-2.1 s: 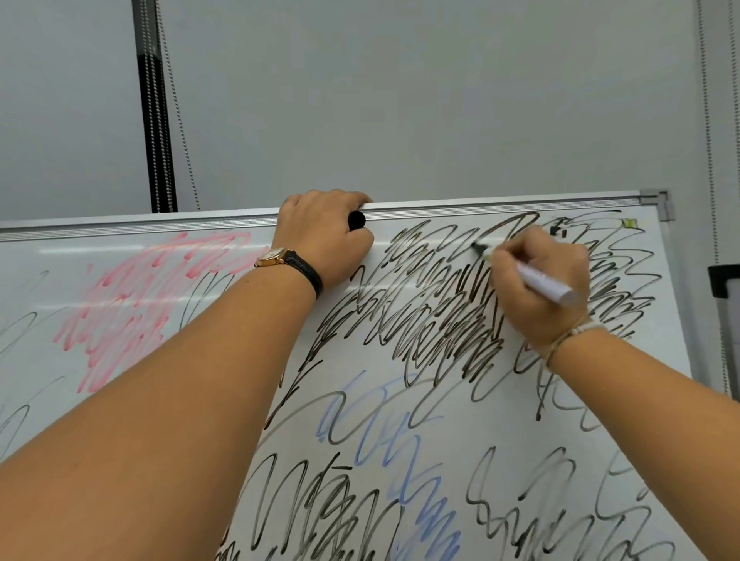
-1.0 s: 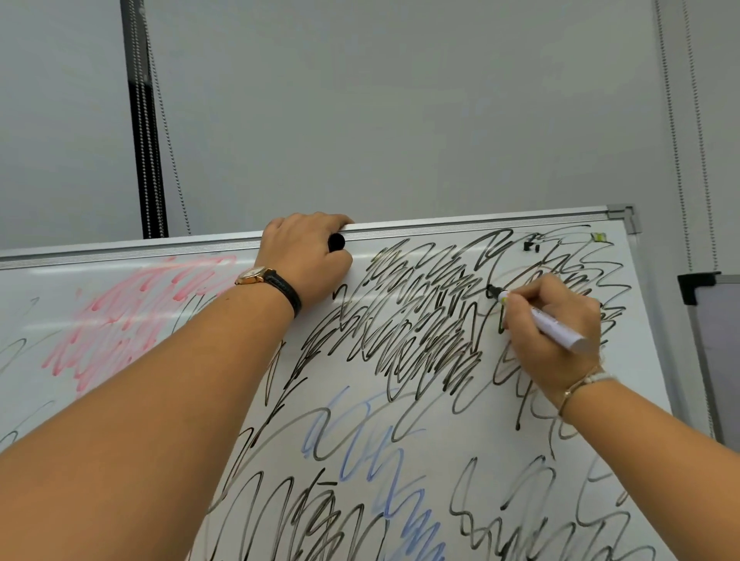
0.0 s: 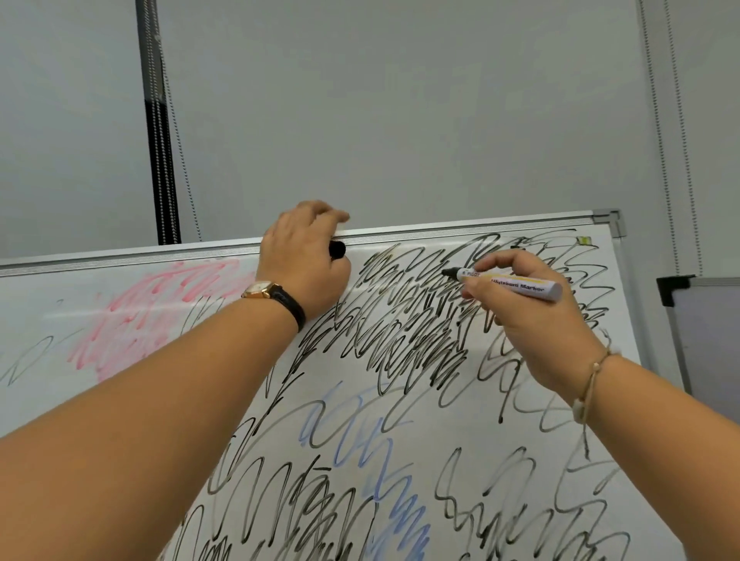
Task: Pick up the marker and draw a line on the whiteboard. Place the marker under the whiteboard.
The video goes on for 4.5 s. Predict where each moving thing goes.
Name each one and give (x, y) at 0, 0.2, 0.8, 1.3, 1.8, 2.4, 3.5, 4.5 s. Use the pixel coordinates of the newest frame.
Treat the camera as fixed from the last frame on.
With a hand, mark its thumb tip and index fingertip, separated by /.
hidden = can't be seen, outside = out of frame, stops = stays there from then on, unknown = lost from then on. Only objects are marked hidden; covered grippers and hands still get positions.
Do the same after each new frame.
white marker with black cap: (504, 282) (494, 284) (498, 350) (528, 462) outside outside outside outside
left hand: (335, 251)/(347, 214) (369, 303)/(378, 305) (404, 364)/(408, 378) (496, 471)/(470, 473) outside outside outside outside
right hand: (466, 277)/(474, 270) (480, 269)/(457, 279) (488, 338)/(478, 344) (529, 463)/(534, 450) outside outside outside outside

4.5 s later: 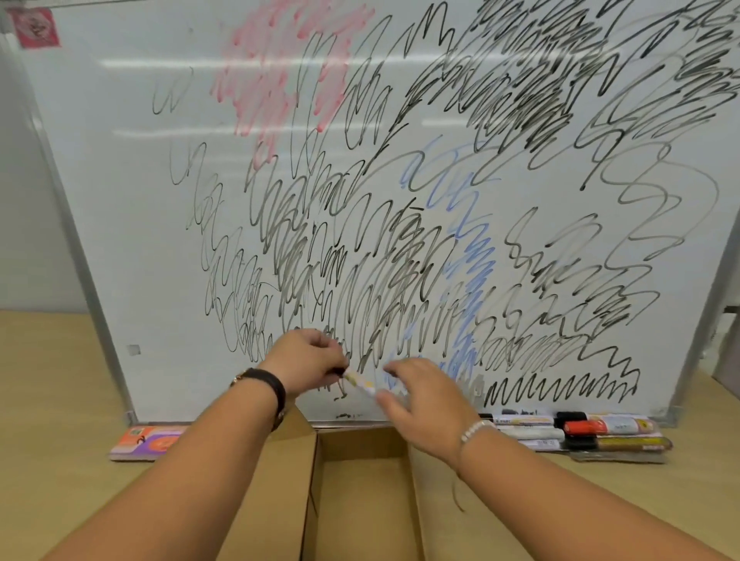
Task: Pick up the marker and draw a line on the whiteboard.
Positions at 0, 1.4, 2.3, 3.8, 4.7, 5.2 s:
white marker with black cap: (362, 383) (259, 279) (219, 247) (206, 313) (172, 314) (180, 260)
left hand: (344, 360)/(344, 357) (236, 313)/(245, 303) (111, 203)/(68, 157) (103, 202)/(39, 169) (103, 201)/(41, 170) (108, 182)/(78, 137)
right hand: (375, 383)/(376, 364) (262, 237)/(266, 249) (174, 262)/(188, 250) (179, 294)/(184, 299) (140, 300)/(150, 294) (144, 251)/(152, 243)

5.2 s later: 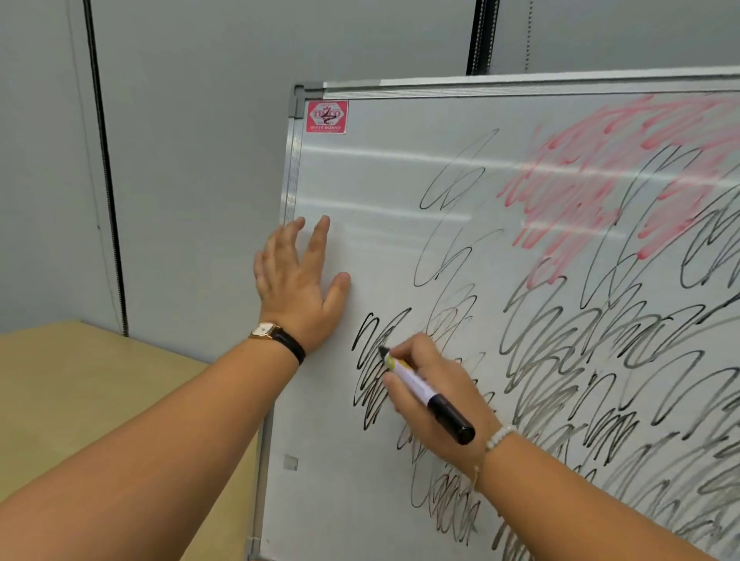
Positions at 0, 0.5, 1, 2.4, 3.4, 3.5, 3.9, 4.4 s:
white marker with black cap: (425, 393) (457, 411) (473, 430) (402, 301) (426, 355) (395, 377) (398, 417) (428, 487)
left hand: (343, 272)/(322, 219) (380, 291)/(377, 239) (365, 297)/(364, 250) (349, 303)/(340, 253) (345, 304)/(338, 254) (345, 304)/(339, 255) (342, 307)/(337, 258) (341, 311)/(336, 262)
right hand: (382, 370)/(392, 361) (409, 375)/(418, 365) (419, 392)/(428, 383) (371, 280)/(378, 263) (384, 326)/(394, 308) (359, 345)/(367, 324) (359, 384)/(363, 365) (383, 443)/(382, 418)

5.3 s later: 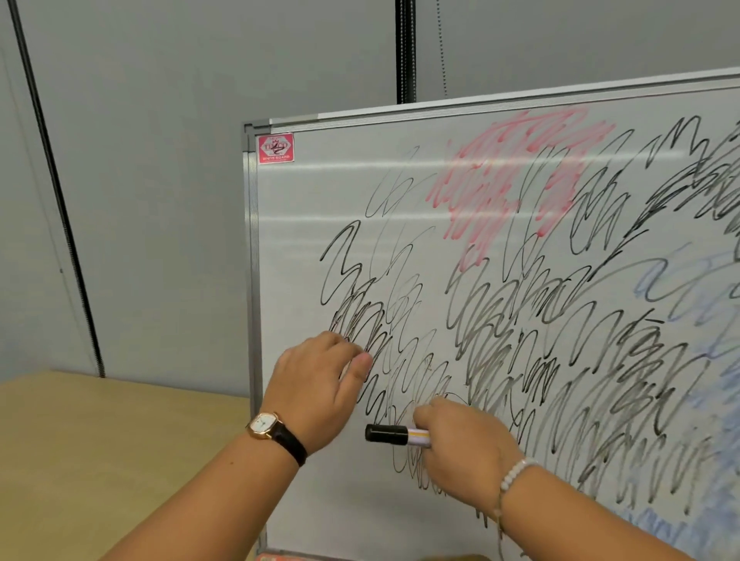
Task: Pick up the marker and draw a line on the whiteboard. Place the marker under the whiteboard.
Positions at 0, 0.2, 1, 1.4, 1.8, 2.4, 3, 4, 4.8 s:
white marker with black cap: (416, 436) (441, 436) (632, 449) (722, 460) outside outside outside outside outside
left hand: (362, 348)/(367, 355) (422, 397)/(419, 394) (537, 422)/(564, 497) (625, 419)/(685, 507) outside outside outside outside outside
right hand: (421, 426)/(424, 440) (450, 424)/(441, 433) (602, 445)/(626, 466) (686, 442)/(719, 462) outside outside outside outside outside

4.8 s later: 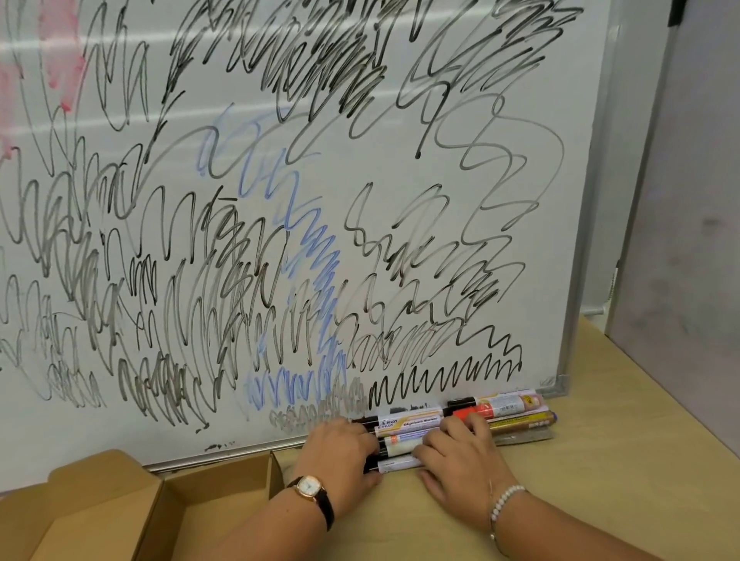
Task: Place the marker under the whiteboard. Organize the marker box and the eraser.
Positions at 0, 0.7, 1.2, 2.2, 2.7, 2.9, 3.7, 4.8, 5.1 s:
open brown cardboard box: (150, 512) (150, 512) (150, 512) (150, 512) (150, 512) (150, 512) (150, 512) (195, 529) (203, 520)
left hand: (385, 463)/(378, 440) (377, 453)/(380, 445) (377, 441)/(377, 428) (388, 451)/(375, 424) (386, 449)/(376, 423) (385, 449)/(376, 423) (385, 454)/(376, 430) (326, 477)/(330, 467) (338, 463)/(341, 453)
right hand: (420, 472)/(423, 462) (436, 466)/(425, 461) (459, 453)/(448, 437) (462, 450)/(451, 437) (513, 404)/(503, 395) (503, 394)/(491, 386) (487, 429)/(478, 417) (450, 501)/(437, 486) (451, 502)/(438, 490)

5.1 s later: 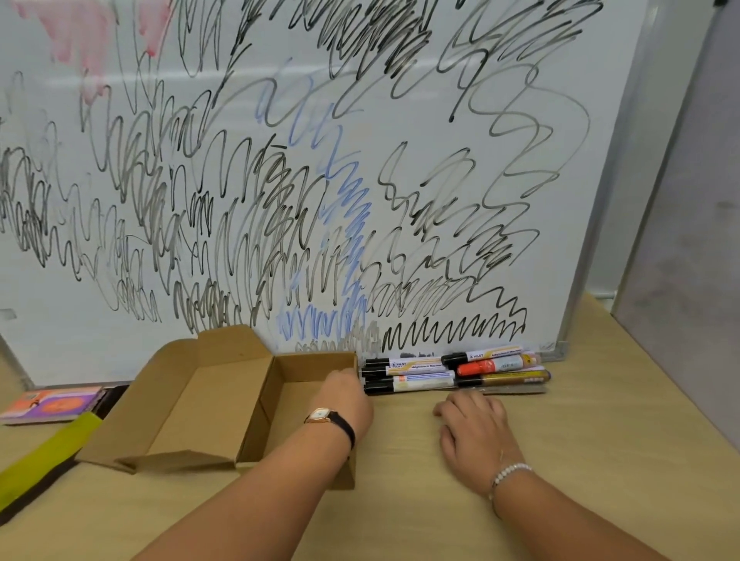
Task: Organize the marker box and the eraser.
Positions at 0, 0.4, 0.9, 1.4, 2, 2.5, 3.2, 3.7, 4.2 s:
open brown cardboard box: (243, 411) (240, 414) (192, 434) (228, 427) (249, 419) (256, 408) stops
yellow sponge eraser: (40, 465) (40, 465) (40, 465) (40, 465) (40, 465) (45, 462) (19, 423) (56, 399) (21, 401)
purple and orange eraser with black felt: (110, 400) (110, 400) (110, 400) (110, 400) (110, 400) (110, 400) (110, 400) (110, 400) (133, 400)
left hand: (352, 390)/(355, 383) (344, 385)/(331, 368) (249, 425)/(262, 397) (217, 430)/(224, 386) (219, 399)/(232, 380) (65, 440)/(50, 409) outside/(7, 398) (11, 415)/(53, 376) (110, 407)/(138, 384)
right hand: (446, 430)/(436, 422) (442, 434)/(437, 431) (387, 487)/(387, 488) (336, 403)/(346, 385) (352, 394)/(356, 384) (122, 409)/(135, 392) (46, 505)/(81, 453) (29, 487)/(95, 422) (28, 492)/(100, 425)

